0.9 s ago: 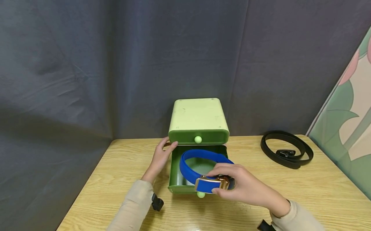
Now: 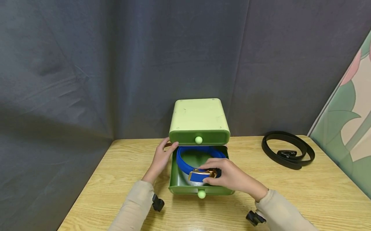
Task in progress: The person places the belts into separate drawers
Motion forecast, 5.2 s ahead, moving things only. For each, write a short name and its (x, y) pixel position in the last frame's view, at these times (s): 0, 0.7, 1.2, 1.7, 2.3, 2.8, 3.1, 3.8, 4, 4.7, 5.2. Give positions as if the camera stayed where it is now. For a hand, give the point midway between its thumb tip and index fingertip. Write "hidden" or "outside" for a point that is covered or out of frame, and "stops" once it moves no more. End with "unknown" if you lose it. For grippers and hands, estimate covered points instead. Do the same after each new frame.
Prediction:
right hand: (205, 176) (206, 182) (208, 183) (208, 178) (223, 176) (240, 178) (241, 181) (235, 184) (234, 184) (233, 179) (231, 168)

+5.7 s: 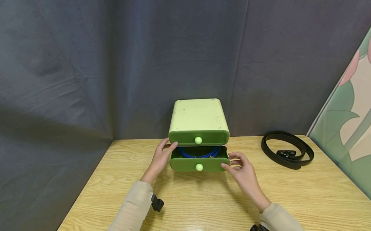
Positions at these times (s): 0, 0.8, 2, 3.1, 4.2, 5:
green drawer with round knob: (199, 161) (199, 156) (199, 152) stops
right hand: (229, 160) (228, 150) (227, 150) (209, 167) (202, 165) (203, 167)

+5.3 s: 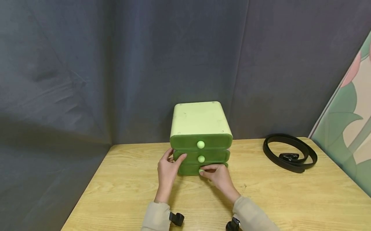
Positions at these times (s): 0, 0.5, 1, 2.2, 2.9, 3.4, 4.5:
green drawer with round knob: (201, 169) (201, 170) (201, 172) (204, 182) (204, 185) stops
right hand: (204, 172) (204, 172) (204, 176) (207, 201) (209, 209) (223, 204) (279, 160)

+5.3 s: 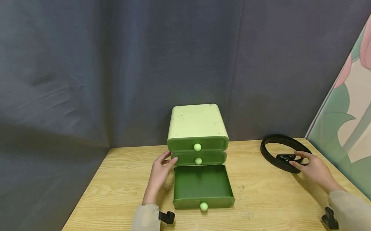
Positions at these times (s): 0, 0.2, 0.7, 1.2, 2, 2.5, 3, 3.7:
black belt with silver buckle: (286, 153) (286, 153) (287, 152) (287, 152) (286, 152) (289, 156) (287, 163) (281, 174)
right hand: (295, 156) (293, 156) (289, 160) (288, 163) (289, 162) (291, 165) (294, 172) (288, 189)

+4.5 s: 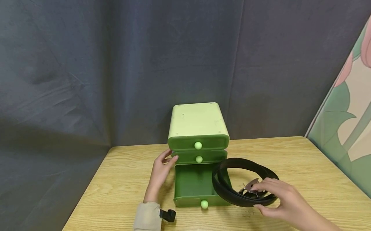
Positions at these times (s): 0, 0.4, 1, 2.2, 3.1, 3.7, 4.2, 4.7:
black belt with silver buckle: (245, 182) (229, 186) (212, 185) (201, 180) stops
right hand: (256, 198) (240, 201) (224, 197) (209, 184) (210, 192) (212, 188) (227, 185) (239, 185)

